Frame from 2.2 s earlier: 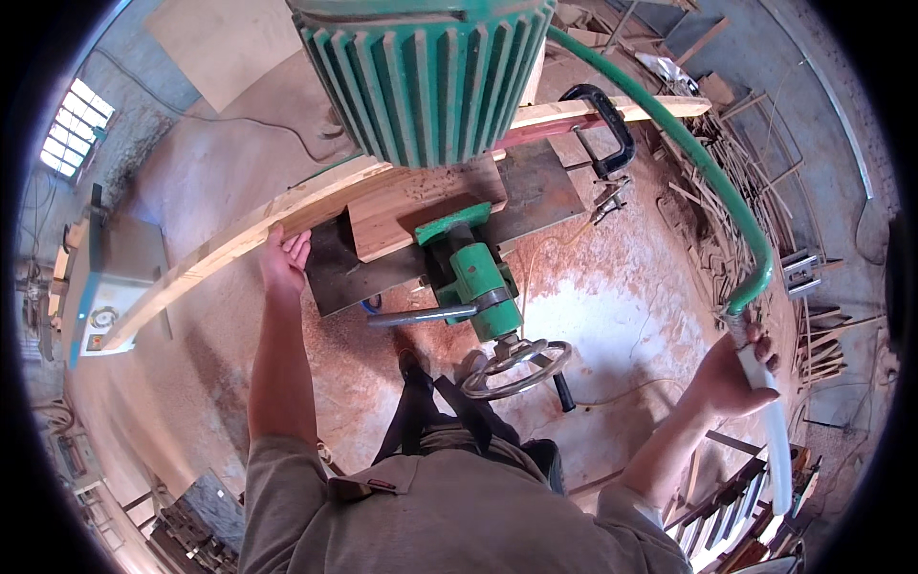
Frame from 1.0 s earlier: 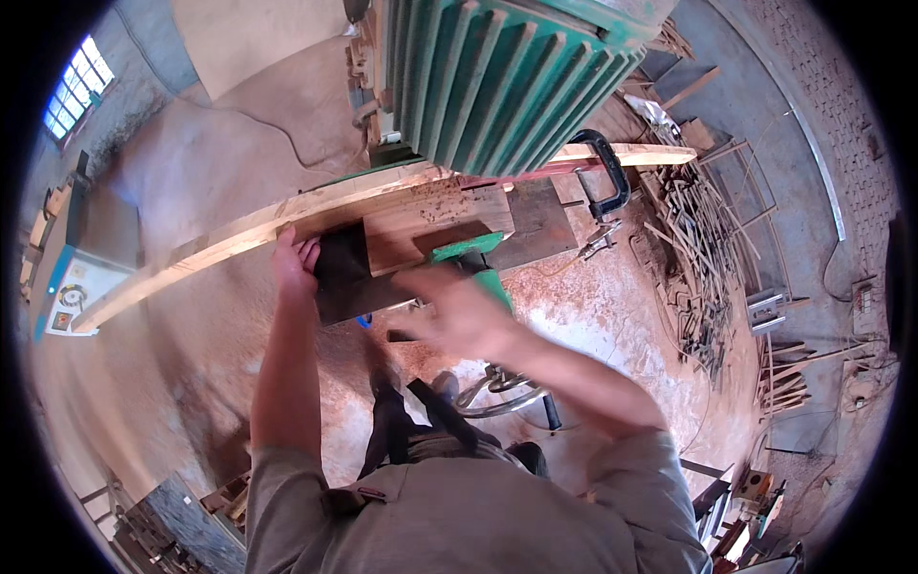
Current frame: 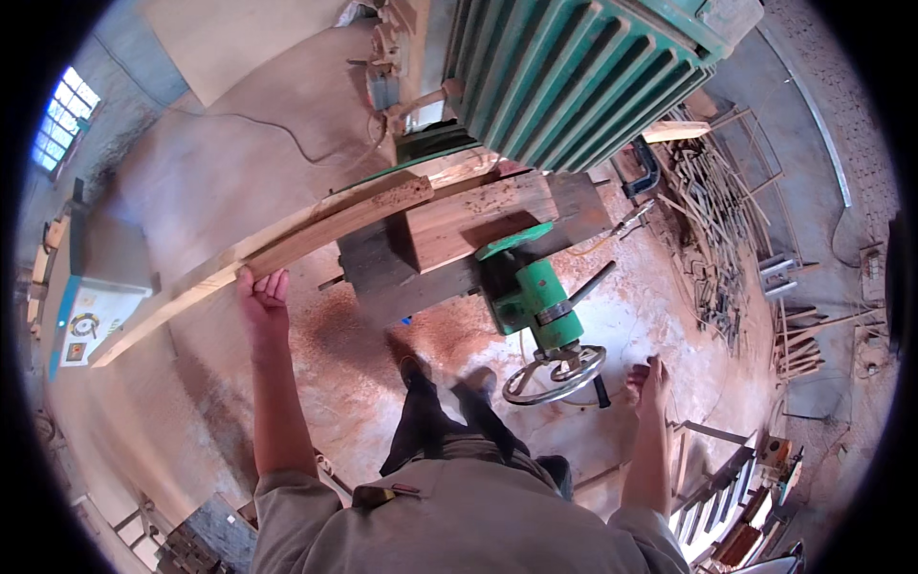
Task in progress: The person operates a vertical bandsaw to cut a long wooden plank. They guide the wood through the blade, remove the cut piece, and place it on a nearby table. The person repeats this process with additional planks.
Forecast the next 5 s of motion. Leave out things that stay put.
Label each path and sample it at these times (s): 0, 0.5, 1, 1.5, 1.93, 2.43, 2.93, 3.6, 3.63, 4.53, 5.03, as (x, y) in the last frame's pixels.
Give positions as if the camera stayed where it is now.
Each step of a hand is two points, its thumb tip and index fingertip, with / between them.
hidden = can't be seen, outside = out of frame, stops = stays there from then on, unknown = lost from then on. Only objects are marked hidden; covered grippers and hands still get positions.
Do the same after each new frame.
brown wooden slat: (337, 225) (473, 264) (684, 457) (680, 517) (683, 523) (686, 522) (692, 524) (692, 524) (692, 524) hidden hidden
left hand: (243, 270)/(254, 260) (295, 390)/(261, 322) (656, 432)/(665, 413) (633, 405)/(630, 398) (596, 408)/(594, 405) (613, 428)/(612, 428) (609, 437)/(609, 436) (549, 441)/(550, 443) (548, 449)/(549, 450) (412, 554)/(410, 544) outside
right hand: (656, 359)/(645, 361) (660, 405)/(655, 395) (684, 455)/(677, 443) (679, 519)/(677, 515) (684, 525)/(680, 524) (687, 524)/(682, 525) (681, 492)/(684, 490) (686, 486)/(692, 484) (686, 488)/(692, 485) (580, 440)/(577, 434) (500, 413)/(502, 409)

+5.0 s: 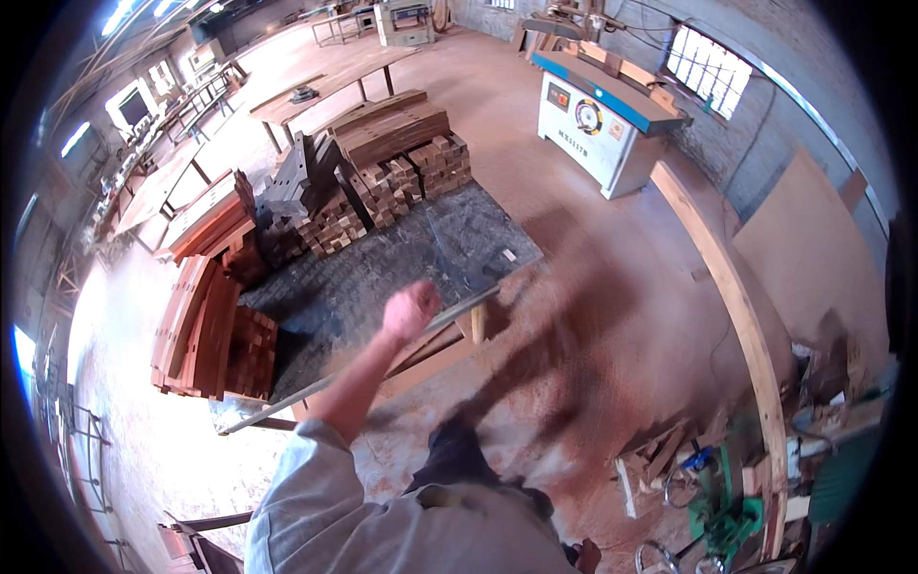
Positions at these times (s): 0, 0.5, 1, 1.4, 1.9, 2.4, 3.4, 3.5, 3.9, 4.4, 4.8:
brown wooden slat: (379, 109) (379, 109) (375, 108) (375, 108) (590, 255) (695, 454) (755, 424) (754, 423) (749, 417) (754, 445) (754, 447)
left hand: (436, 296)/(431, 287) (359, 132)/(355, 125) (360, 125)/(356, 123) (363, 133)/(359, 124) (515, 255)/(524, 240) (643, 389)/(643, 388) (752, 366)/(748, 370) (752, 365)/(747, 369) (751, 361)/(746, 363) (755, 394)/(748, 394) (754, 398)/(746, 397)
right hand: (583, 542)/(580, 543) (577, 499)/(570, 500) (576, 472)/(569, 475) (579, 460)/(574, 464) (591, 332)/(595, 325) (706, 455)/(702, 449) (722, 528)/(721, 521) (723, 534)/(723, 526) (722, 555)/(725, 546) (719, 569)/(722, 562) outside

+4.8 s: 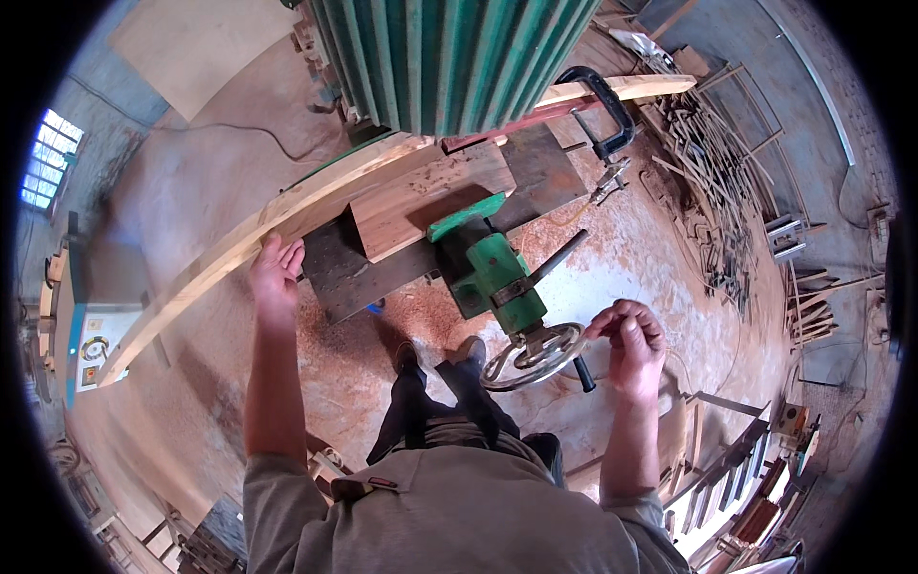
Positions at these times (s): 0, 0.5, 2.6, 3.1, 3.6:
right hand: (627, 320)/(614, 310) (611, 242)/(597, 239) unknown

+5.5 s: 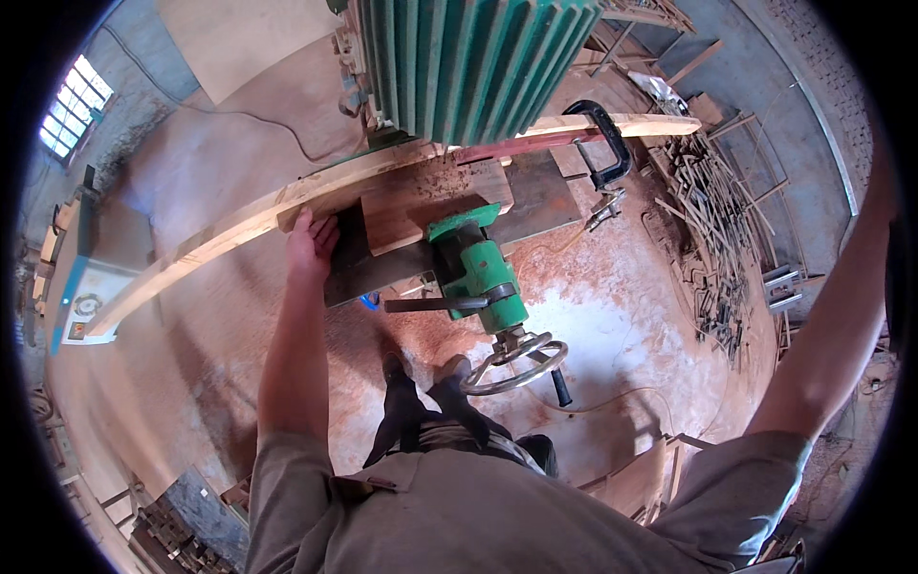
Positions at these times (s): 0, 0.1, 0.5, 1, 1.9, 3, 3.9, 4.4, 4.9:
brown wooden slat: (367, 184) (365, 184) (360, 189) (356, 193) (299, 293) (327, 206) (358, 194) (363, 193) (368, 191)
left hand: (305, 209)/(312, 210) (301, 214)/(309, 215) (304, 218)/(313, 220) (292, 219)/(304, 221) (239, 318)/(222, 289) (243, 234)/(248, 230) (283, 222)/(286, 223) (288, 219)/(291, 221) (292, 219)/(293, 221)

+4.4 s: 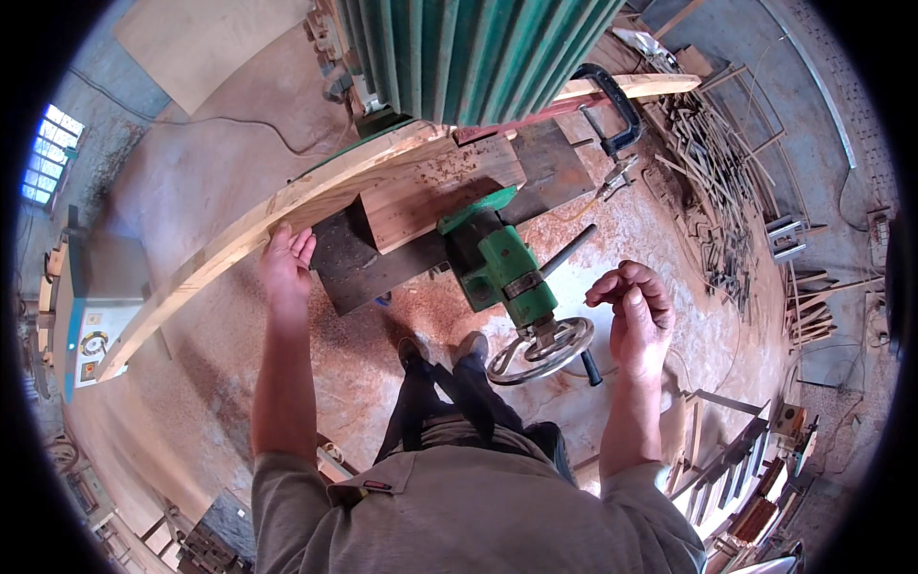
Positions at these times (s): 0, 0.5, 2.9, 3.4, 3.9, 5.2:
long green feed lever with white grip: hidden hidden hidden hidden (800, 88) (712, 178)
green ribbed motor head: (470, 50) (470, 50) hidden hidden (486, 53) (444, 68)
right hand: (633, 292)/(623, 269) (617, 237)/(602, 235) unknown

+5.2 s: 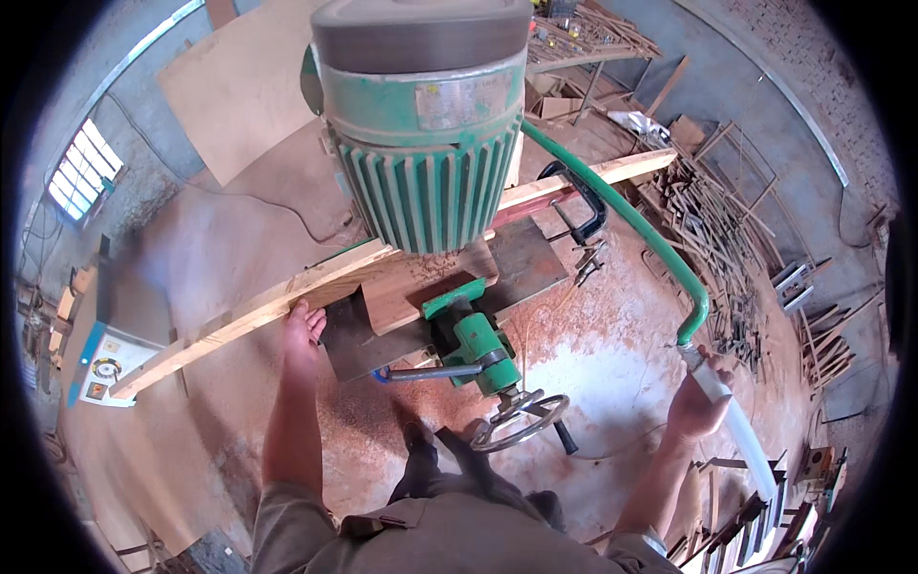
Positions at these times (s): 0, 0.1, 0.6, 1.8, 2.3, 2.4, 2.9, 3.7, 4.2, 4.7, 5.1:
brown wooden slat: (376, 270) (374, 268) (377, 265) (270, 304) (549, 439) (606, 465) (682, 527) (703, 567) (705, 567) hidden hidden
long green feed lever with white grip: (660, 247) (682, 226) hidden hidden hidden hidden hidden hidden hidden hidden hidden
green ribbed motor head: (427, 179) (430, 175) (434, 139) stops
left hand: (301, 296)/(304, 298) (300, 298)/(304, 298) (308, 293)/(315, 289) (199, 360)/(202, 339) (429, 462)/(419, 417) (528, 484)/(543, 452) (636, 482)/(644, 474) (540, 429)/(538, 432) (544, 480)/(542, 476) (443, 542)/(432, 544) outside
right hand: (739, 397)/(732, 372) (768, 385)/(761, 358) (761, 40)/(741, 39) (615, 421)/(606, 427) (574, 484)/(561, 452) (623, 474)/(607, 456) (687, 527)/(680, 522) (709, 564)/(705, 565) (710, 567)/(704, 568) (636, 521)/(631, 523) (580, 485)/(579, 485)

